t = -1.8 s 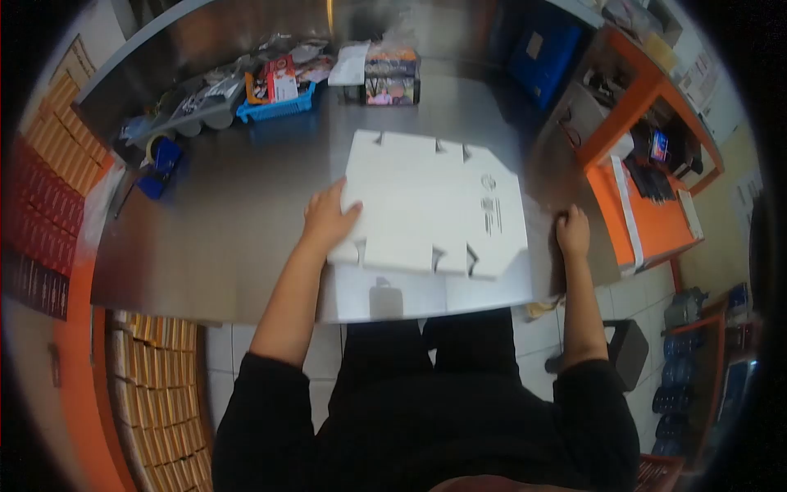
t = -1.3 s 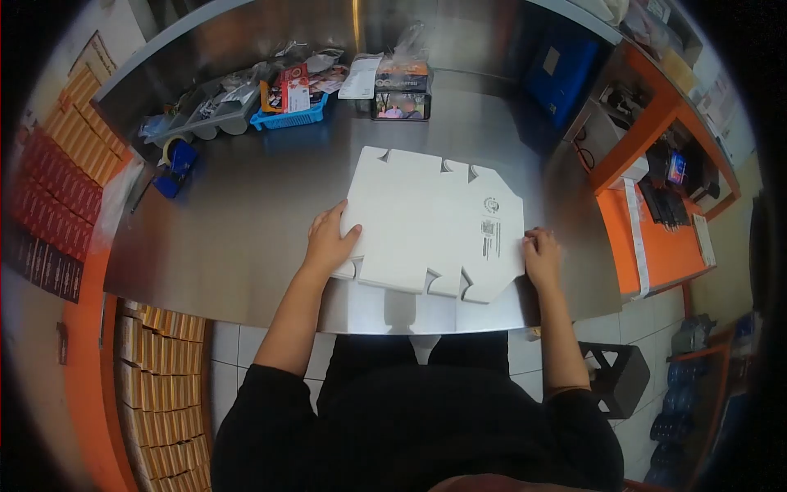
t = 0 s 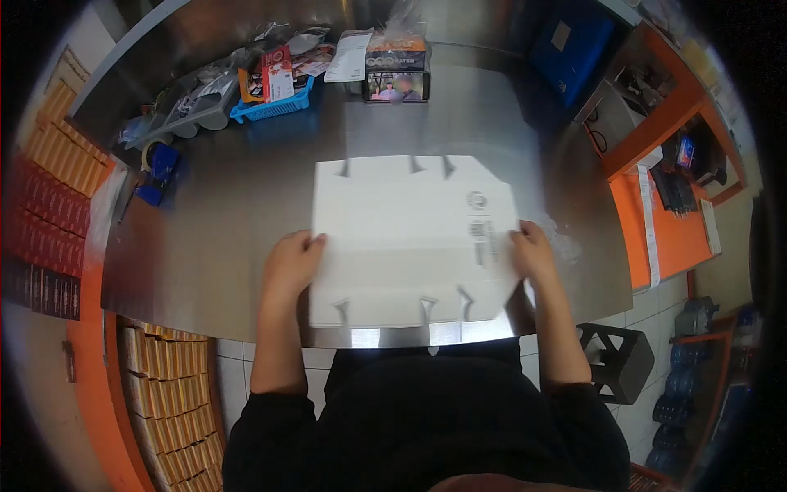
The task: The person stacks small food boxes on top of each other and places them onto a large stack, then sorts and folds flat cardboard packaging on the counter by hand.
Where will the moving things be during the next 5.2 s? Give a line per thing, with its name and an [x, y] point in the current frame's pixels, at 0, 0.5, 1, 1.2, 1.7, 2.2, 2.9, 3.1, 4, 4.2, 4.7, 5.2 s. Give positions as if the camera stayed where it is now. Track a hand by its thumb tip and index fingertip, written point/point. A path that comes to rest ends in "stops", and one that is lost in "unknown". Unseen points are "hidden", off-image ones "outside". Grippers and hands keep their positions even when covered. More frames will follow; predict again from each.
stack of flat white cardboard box blanks: [413, 242] [284, 240] [283, 241] [286, 239] [288, 238] [298, 242] [295, 233] stops
bunch of white and navy cardboard box blanks: [413, 240] [282, 236] [285, 235] [288, 232] [293, 233] [309, 231] [310, 232] [309, 235] [301, 195] [419, 149] [528, 225] [540, 216]
left hand: [327, 238]/[322, 237] [196, 243]/[198, 241] [205, 241]/[195, 243] [206, 239]/[196, 241] [208, 240]/[197, 240] [235, 246]/[209, 239] [228, 251]/[215, 251] [232, 247]/[229, 257] [183, 264]/[171, 237] [233, 237]/[215, 209] [429, 212]/[411, 164] [454, 217]/[453, 197]
right hand: [514, 233]/[513, 228] [358, 228]/[352, 216] [362, 235]/[364, 209] [362, 237]/[365, 208] [368, 236]/[372, 204] [384, 218]/[386, 202] [401, 204]/[406, 191] [396, 204]/[392, 199] [426, 178]/[432, 166] [565, 201]/[551, 180] [611, 273]/[614, 240] [613, 272]/[617, 240]

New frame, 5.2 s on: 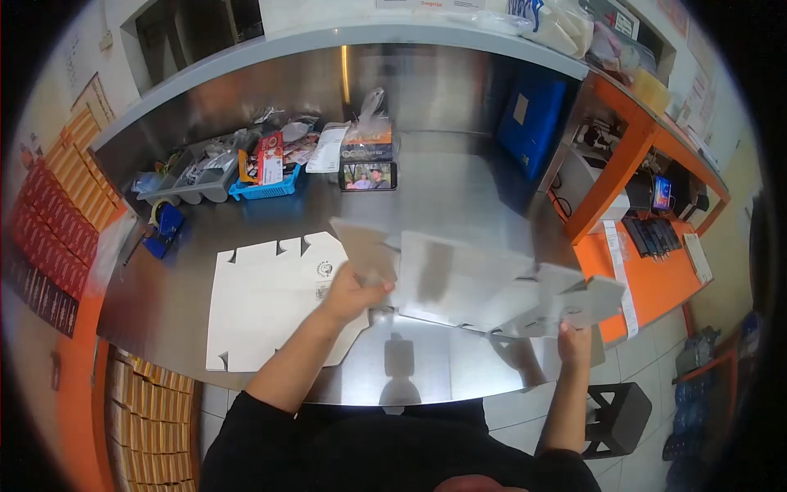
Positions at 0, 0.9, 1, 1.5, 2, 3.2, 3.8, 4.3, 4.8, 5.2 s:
bunch of white and navy cardboard box blanks: [473, 285] [470, 312] [471, 308] [508, 249] [480, 290] [422, 347] [418, 341] [432, 317] [424, 341] [420, 350]
left hand: [388, 290]/[390, 274] [427, 271]/[427, 254] [422, 271]/[425, 255] [475, 321]/[456, 252] [412, 269]/[446, 272] [424, 271]/[426, 261] [429, 278]/[422, 279] [400, 234]/[404, 233] [419, 276]/[422, 269] [418, 290]/[420, 284]
right hand: [560, 329]/[567, 298] [519, 356]/[515, 342] [530, 356]/[525, 342] [510, 337]/[509, 317] [467, 322]/[463, 295] [447, 281]/[442, 269] [450, 288]/[441, 280] [486, 306]/[470, 303] [457, 282]/[458, 274] [454, 296]/[456, 289]

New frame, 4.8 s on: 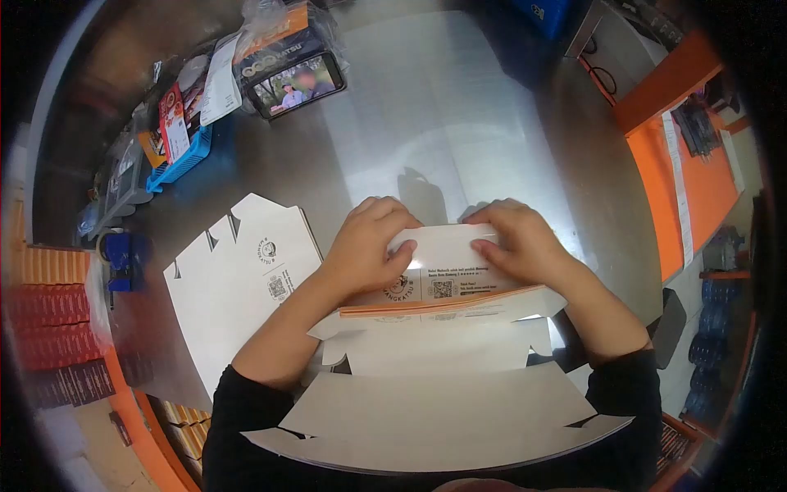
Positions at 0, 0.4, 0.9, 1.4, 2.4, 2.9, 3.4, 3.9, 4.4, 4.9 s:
bunch of white and navy cardboard box blanks: [437, 363] [433, 368] [427, 355] [420, 350] [415, 351] stops
left hand: [411, 245]/[415, 231] [416, 261]/[417, 253] [413, 263]/[412, 254] [391, 249]/[421, 261] [390, 250]/[419, 256] [388, 247]/[417, 261] [389, 248]/[419, 257] [389, 246]/[418, 257] [389, 265]/[394, 278] [390, 265]/[408, 275]
right hand: [479, 243]/[478, 229] [475, 266]/[479, 257] [471, 262]/[476, 257] [476, 254]/[462, 262] [479, 244]/[461, 257] stops

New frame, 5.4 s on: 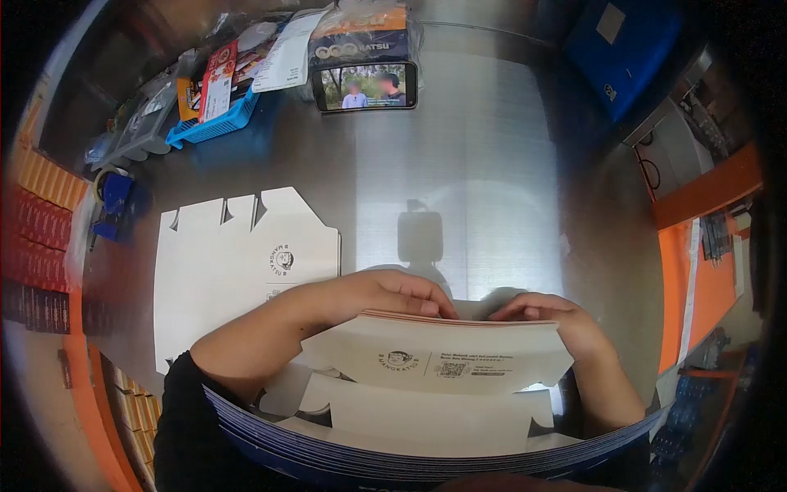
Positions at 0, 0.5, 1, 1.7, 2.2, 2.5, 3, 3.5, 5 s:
left hand: [442, 304]/[451, 320] [437, 311]/[453, 314] [431, 298]/[449, 274] [406, 305]/[466, 294] [425, 271]/[464, 282] [427, 269]/[465, 283] stops

